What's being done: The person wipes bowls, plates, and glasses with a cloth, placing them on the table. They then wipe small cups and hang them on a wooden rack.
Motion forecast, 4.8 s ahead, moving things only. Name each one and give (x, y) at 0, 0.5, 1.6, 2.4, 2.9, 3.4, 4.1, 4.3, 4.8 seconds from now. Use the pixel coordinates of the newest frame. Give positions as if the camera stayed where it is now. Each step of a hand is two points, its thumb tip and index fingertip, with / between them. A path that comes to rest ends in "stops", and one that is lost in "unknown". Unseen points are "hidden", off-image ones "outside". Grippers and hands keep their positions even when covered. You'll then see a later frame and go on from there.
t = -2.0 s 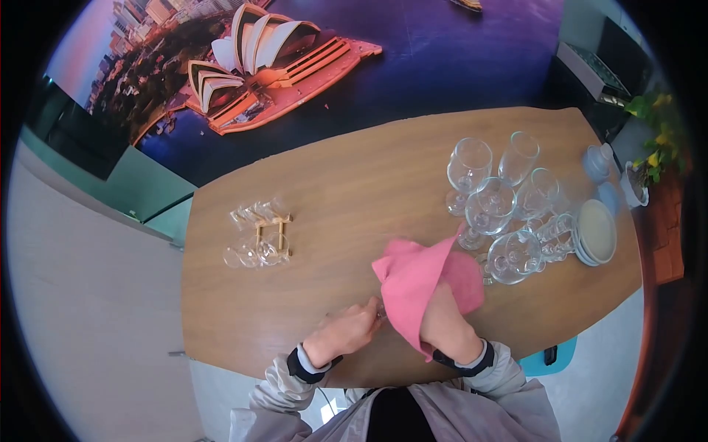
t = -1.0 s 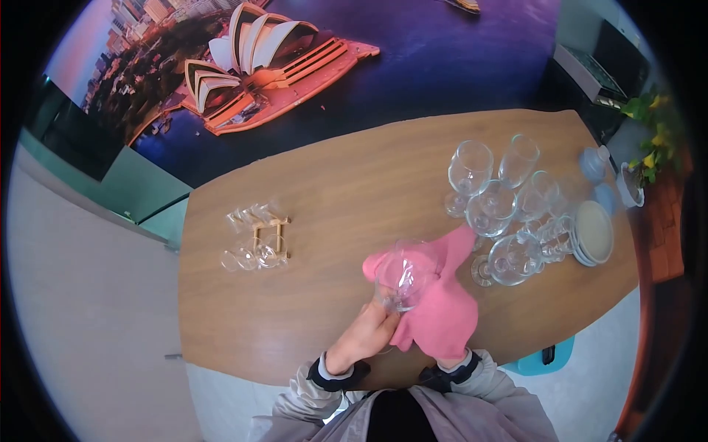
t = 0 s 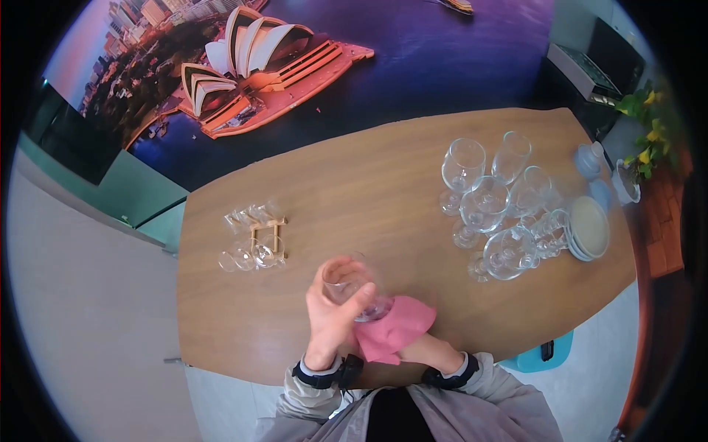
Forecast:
pink cloth: (393, 328) (395, 317) (422, 275) (394, 329) (414, 323) (397, 312) (411, 329) (397, 330) (395, 331)
clear stemmed wine glass: (354, 291) (340, 299) (373, 307) (356, 307) (358, 304) (368, 281) (367, 278) (367, 288) (368, 291)
left hand: (368, 286)/(350, 258) (357, 320)/(330, 259) (385, 331)/(360, 280) (374, 327)/(382, 290) (373, 321)/(384, 291) (368, 303)/(349, 262) (366, 312)/(360, 258) (369, 288)/(367, 268) (367, 299)/(371, 274)
right hand: (367, 344)/(361, 327) (381, 317)/(376, 309) (441, 290)/(432, 275) (388, 347)/(376, 325) (404, 315)/(394, 304) (385, 333)/(380, 318) (389, 332)/(383, 310) (369, 340)/(360, 315) (378, 345)/(375, 306)

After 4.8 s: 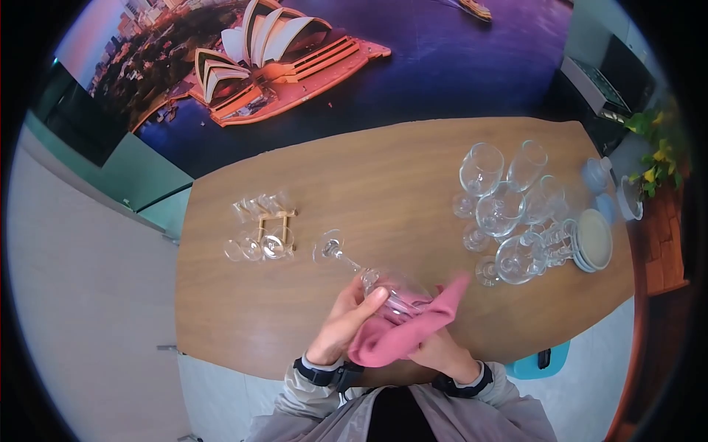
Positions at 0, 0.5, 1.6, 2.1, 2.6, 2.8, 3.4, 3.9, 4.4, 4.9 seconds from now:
left hand: (383, 295)/(386, 271) (384, 307)/(387, 270) (385, 307)/(383, 270) (389, 324)/(386, 267) (384, 316)/(384, 270) (383, 323)/(384, 270) (383, 310)/(385, 271) (383, 311)/(381, 278) (388, 320)/(388, 278) (395, 328)/(391, 286)
right hand: (389, 343)/(389, 304) (396, 339)/(391, 308) (397, 340)/(391, 314) (403, 336)/(399, 309) (401, 338)/(395, 310) (397, 344)/(393, 313) (389, 345)/(387, 310) (385, 354)/(379, 325) (391, 351)/(385, 321) (395, 357)/(397, 310)

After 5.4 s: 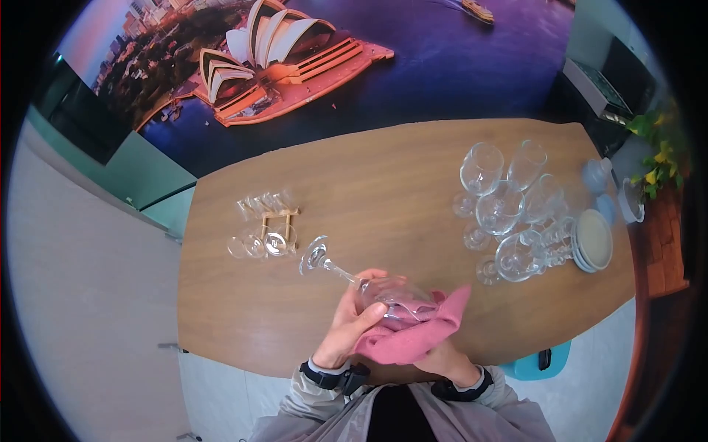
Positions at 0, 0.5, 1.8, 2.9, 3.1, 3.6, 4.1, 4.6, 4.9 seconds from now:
left hand: (390, 311)/(382, 268) (386, 305)/(383, 279) (377, 325)/(389, 279) (378, 325)/(390, 282) (376, 324)/(388, 284) (371, 328)/(386, 282) (375, 323)/(389, 292) (372, 330)/(386, 280) (375, 326)/(382, 320)
right hand: (388, 351)/(384, 315) (386, 357)/(380, 320) (394, 354)/(393, 309) (401, 343)/(404, 305) (399, 348)/(406, 303) (398, 353)/(400, 304) (398, 349)/(406, 303) (399, 346)/(399, 301) (409, 336)/(411, 301)

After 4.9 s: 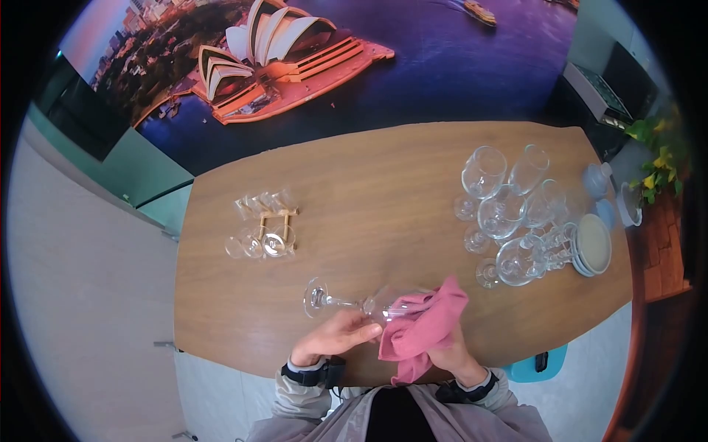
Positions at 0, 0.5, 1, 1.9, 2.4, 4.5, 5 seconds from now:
pink cloth: (421, 329) (416, 332) (407, 336) (410, 335) (424, 323) (438, 310) (408, 317)
clear stemmed wine glass: (379, 307) (381, 309) (368, 323) (373, 310) (373, 285) (454, 129) (454, 129)
left hand: (375, 330)/(381, 323) (369, 345)/(373, 315) (367, 350)/(372, 307) (391, 339)/(402, 298) (385, 310)/(403, 276) (365, 233)/(355, 214) (213, 231)/(238, 228)
right hand: (410, 340)/(412, 305) (405, 344)/(399, 313) (398, 359)/(385, 330) (404, 351)/(393, 326) (407, 342)/(406, 312) (442, 346)/(429, 329) (411, 343)/(402, 320)

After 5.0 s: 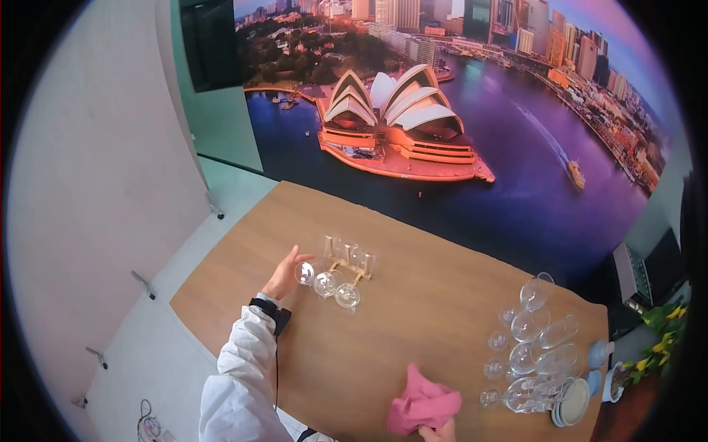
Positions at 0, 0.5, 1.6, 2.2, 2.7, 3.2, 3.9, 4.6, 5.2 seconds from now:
pink cloth: (423, 404) (400, 396) (389, 399) (427, 424) (430, 414) (428, 415) (417, 386) (412, 394) (398, 405)
wooden rack with small glass cups: (344, 276) (344, 275) (357, 289) (361, 294) stops
small glass cup with handle: (347, 296) (356, 296) (374, 312) (365, 325) (362, 315) (368, 321) (389, 403) (386, 375) (381, 381)
small glass cup with handle: (324, 285) (332, 288) (344, 301) (335, 301) stops
left hand: (295, 247)/(313, 258) (300, 257)/(320, 262) (317, 265)/(337, 271) (314, 254)/(338, 267) (304, 265)/(311, 242) (347, 327)/(383, 307) (354, 416)/(399, 397) (364, 396)/(380, 350) (368, 394)/(378, 373)
right hand: (414, 425)/(416, 405) (397, 418)/(398, 396) (385, 433)/(381, 405) (405, 419)/(459, 404) (419, 407)/(445, 390) (437, 405)/(426, 389) (404, 394)/(402, 376) (394, 397)/(390, 384) (392, 398)/(383, 398)

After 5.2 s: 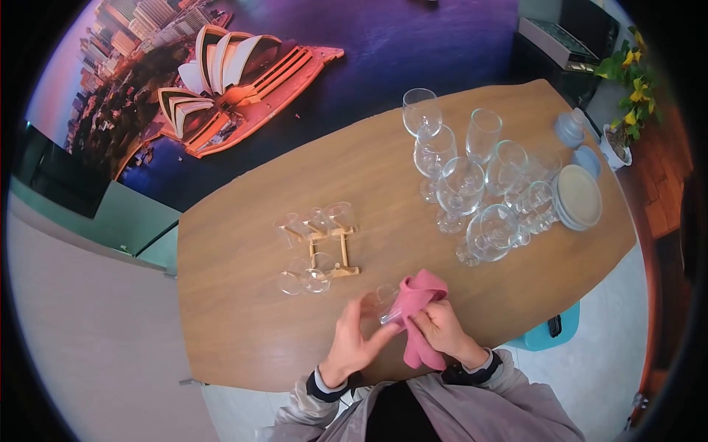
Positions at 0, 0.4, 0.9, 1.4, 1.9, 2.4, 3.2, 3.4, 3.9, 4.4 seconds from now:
pink cloth: (417, 309) (416, 321) (413, 312) (427, 291) (439, 324) (429, 332) (387, 311) (399, 314) (393, 335) (395, 331)
small glass cup with handle: (389, 311) (383, 327) (388, 324) (405, 329) (393, 276) stops
small glass cup with handle: (315, 280) (315, 280) (315, 280) (315, 280) (315, 280) (318, 285) (384, 342) (394, 333) (374, 328) (369, 327)
left hand: (392, 320)/(386, 300) (375, 324)/(390, 315) (400, 342)/(395, 304) (411, 346)/(407, 312) (405, 288)/(387, 264) (329, 289)/(304, 268) (390, 358)/(383, 327) (387, 350)/(391, 326) (378, 339)/(364, 311) (369, 343)/(361, 311)
right hand: (408, 311)/(405, 312) (399, 330)/(395, 327) (406, 322)/(404, 321) (429, 291)/(429, 305) (460, 298)/(443, 318) (450, 302)/(426, 315) (391, 316)/(379, 317) (404, 297)/(384, 300) (386, 332)/(381, 328) (388, 329)/(383, 328)

